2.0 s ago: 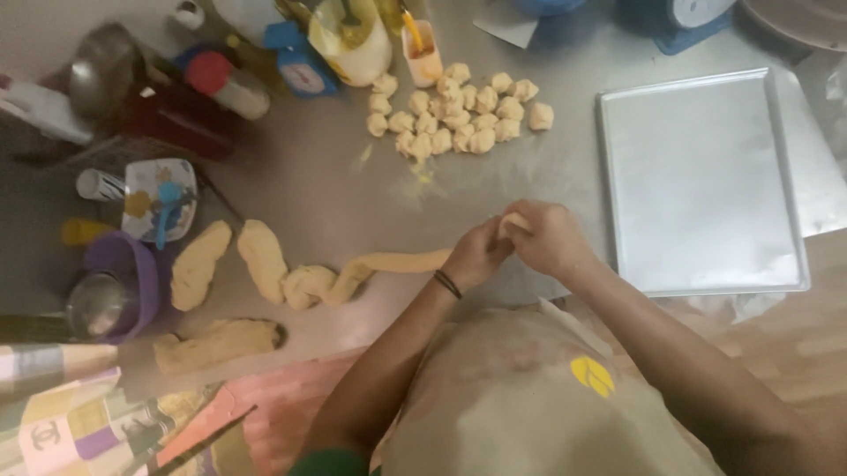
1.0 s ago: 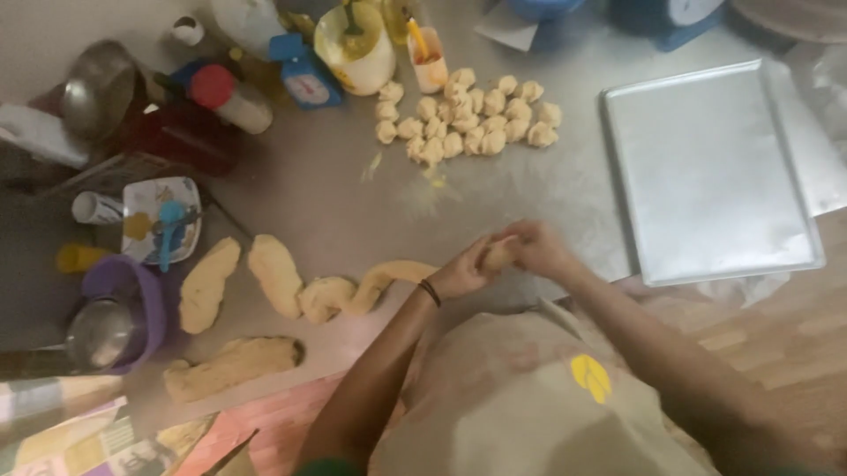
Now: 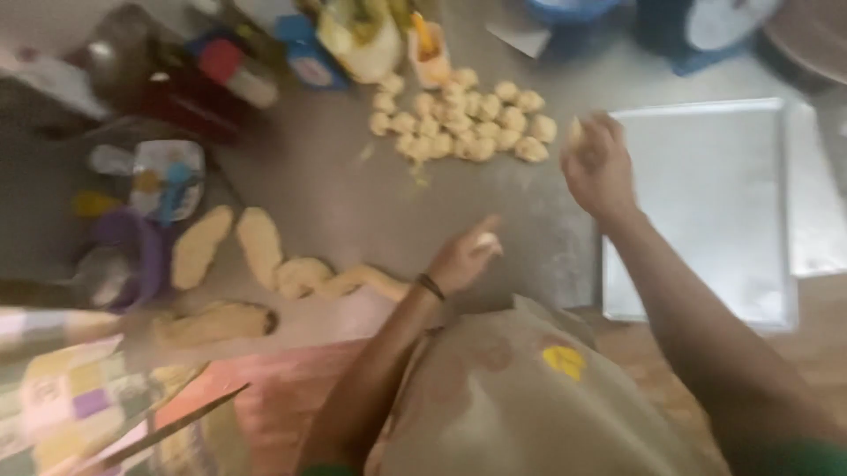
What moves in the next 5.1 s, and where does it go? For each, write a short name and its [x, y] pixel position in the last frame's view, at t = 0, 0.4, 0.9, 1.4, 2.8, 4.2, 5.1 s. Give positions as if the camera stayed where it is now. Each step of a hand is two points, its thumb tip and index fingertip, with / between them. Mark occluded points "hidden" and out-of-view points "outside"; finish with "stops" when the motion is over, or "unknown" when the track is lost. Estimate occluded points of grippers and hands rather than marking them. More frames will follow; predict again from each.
long dough rope: [377, 280] [352, 298] [350, 291] [386, 282] [385, 283] [374, 285] [351, 298]
small dough ball: [576, 134] [553, 103] stops
left hand: [502, 253]/[504, 239] [465, 268]/[480, 256] [469, 277]/[475, 253] [515, 287]/[519, 281] [519, 256]/[527, 237] [488, 248]/[494, 246] [447, 291]/[451, 247]
right hand: [566, 166]/[594, 138] [464, 267]/[460, 261] [463, 250]/[464, 245] [526, 215]/[555, 188] [516, 205]/[521, 214] [469, 230]/[482, 230] [458, 260]/[450, 249]

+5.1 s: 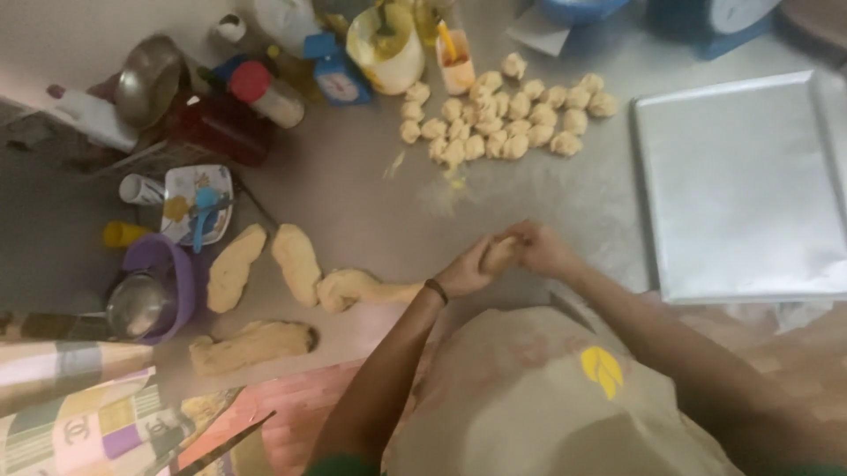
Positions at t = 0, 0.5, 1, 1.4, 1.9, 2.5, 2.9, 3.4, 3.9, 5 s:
long dough rope: [401, 292] [412, 283] [418, 299] [405, 292] [404, 290] [429, 289] [407, 289] [409, 279] [434, 282] [428, 283]
left hand: [506, 275]/[504, 231] [524, 236]/[526, 223] [524, 244]/[521, 224] [506, 274]/[496, 231] [511, 239]/[514, 227] [521, 254]/[515, 221] [502, 283]/[494, 242] [515, 243]/[520, 239] [538, 249]/[534, 215] [532, 251]/[539, 243]
right hand: [507, 247]/[496, 236] [508, 220]/[513, 216] [547, 137]/[560, 114] [498, 250]/[492, 248] [499, 227]/[499, 221] [563, 144]/[568, 118] [508, 248]/[497, 242] [507, 228]/[508, 227] [585, 163]/[597, 130] [523, 228]/[524, 227]

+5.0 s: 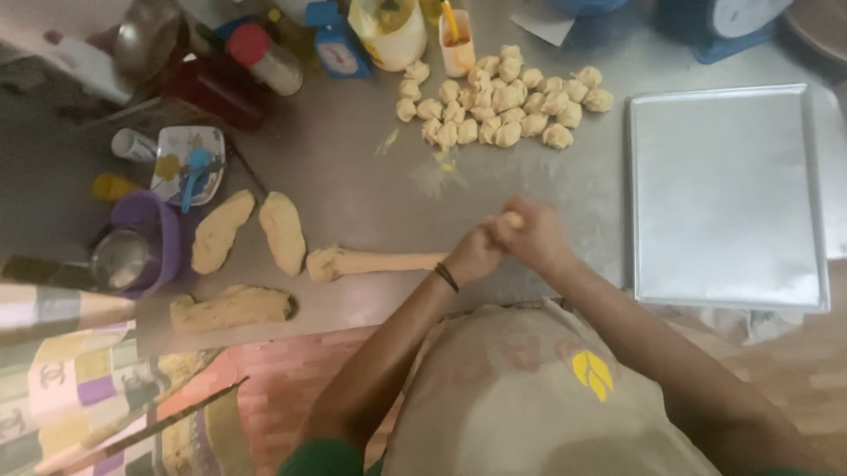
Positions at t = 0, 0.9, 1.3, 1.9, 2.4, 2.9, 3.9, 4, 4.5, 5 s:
long dough rope: [404, 262] [392, 272] [404, 254] [419, 258] [398, 262] [420, 253] [398, 260] [404, 257] [445, 250] [481, 244]
left hand: [509, 240]/[517, 233] [478, 263]/[482, 227] [496, 224]/[498, 213] [497, 232]/[494, 200] [470, 249]/[475, 206] [498, 223]/[504, 218] [467, 244]/[468, 197] [472, 240]/[470, 189] [511, 238]/[515, 232] [453, 250]/[448, 225]
right hand: [500, 216]/[502, 215] [495, 239]/[487, 234] [493, 213]/[489, 207] [530, 125]/[535, 104] [489, 231]/[477, 222] [489, 204]/[493, 206] [483, 235]/[478, 223] [472, 238]/[469, 229] [513, 185]/[521, 174] [496, 167]/[494, 160]

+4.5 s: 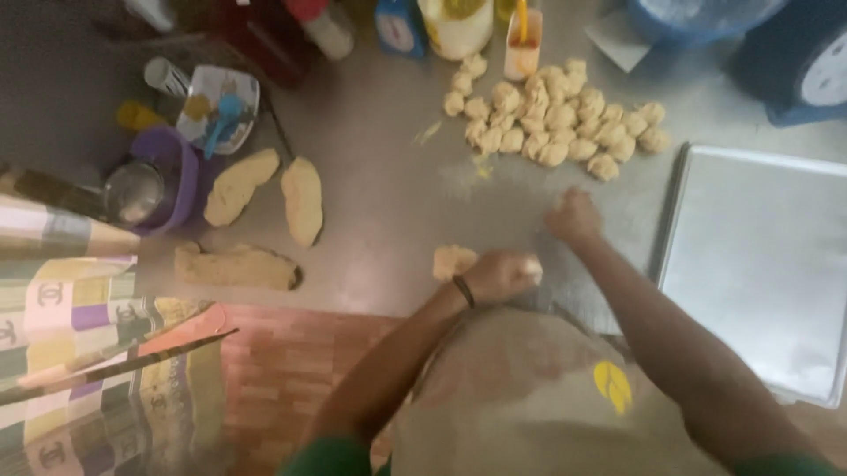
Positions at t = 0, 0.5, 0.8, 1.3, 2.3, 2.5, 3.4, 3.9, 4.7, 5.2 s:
long dough rope: [459, 262] [495, 259] [501, 257] [481, 260] [498, 215] [492, 267] [467, 278] [405, 273] [405, 269] [389, 264]
left hand: [530, 266]/[535, 259] [466, 260]/[465, 232] [464, 268]/[474, 247] [467, 276]/[465, 252] [434, 184]/[424, 167] [430, 263]/[422, 236] [469, 274]/[480, 244] [484, 258]/[495, 223] [468, 247]/[460, 200] [450, 249]/[452, 214]
right hand: [542, 208]/[552, 198] [527, 183]/[526, 175] [476, 262]/[487, 242] [490, 279]/[500, 250] [555, 199]/[569, 184] [546, 282]/[558, 258] [523, 272]/[534, 253] [486, 253]/[488, 238] [502, 166]/[511, 147] [451, 249]/[450, 238]

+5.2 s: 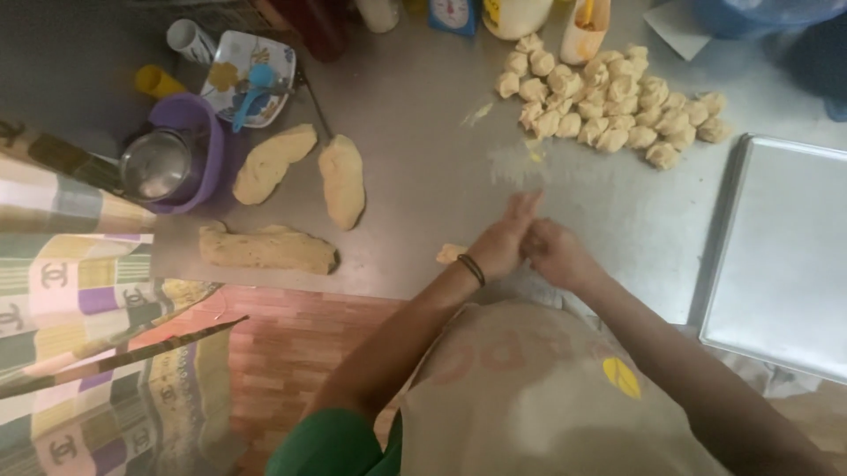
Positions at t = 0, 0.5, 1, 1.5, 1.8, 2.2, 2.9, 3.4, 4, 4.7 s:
long dough rope: [457, 253] [523, 249] [519, 222] [529, 225] [533, 244] [511, 224] [522, 228] [545, 226] [520, 228] [535, 228]
left hand: [532, 239]/[533, 203] [541, 242]/[542, 238] [545, 234]/[530, 188] [535, 233]/[537, 206] [533, 233]/[535, 233] [518, 225]/[514, 197] [529, 232]/[533, 179] [558, 236]/[563, 229] [541, 244]/[527, 185] [539, 218]/[545, 210]
right hand: [522, 240]/[518, 229] [537, 186]/[549, 182] [525, 208]/[515, 207] [532, 220]/[528, 218] [535, 197]/[536, 202] [539, 145]/[542, 129] [518, 224]/[520, 209] [552, 193]/[557, 197] [520, 218]/[508, 220] [539, 208]/[542, 199]

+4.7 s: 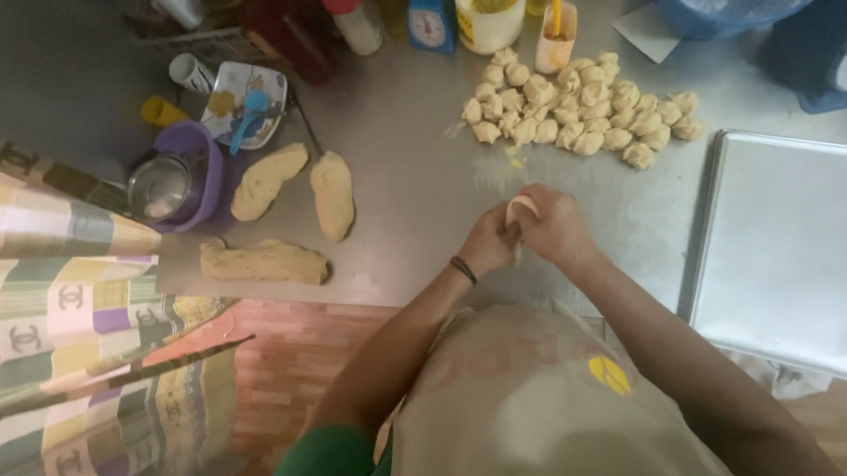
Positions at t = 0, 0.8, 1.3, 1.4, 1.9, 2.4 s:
long dough rope: [516, 227] [493, 238] [513, 227] [515, 224] [526, 249] [525, 242]
left hand: [520, 218]/[527, 209] [523, 251]/[500, 188] [519, 239]/[525, 216] [524, 236]/[531, 225] [542, 249]/[542, 227] [530, 257]/[532, 212]
right hand: [516, 207]/[520, 198] [519, 228]/[512, 215] [513, 225]/[510, 218] [515, 222]/[515, 218] [571, 182]/[587, 144] [533, 231]/[519, 216]

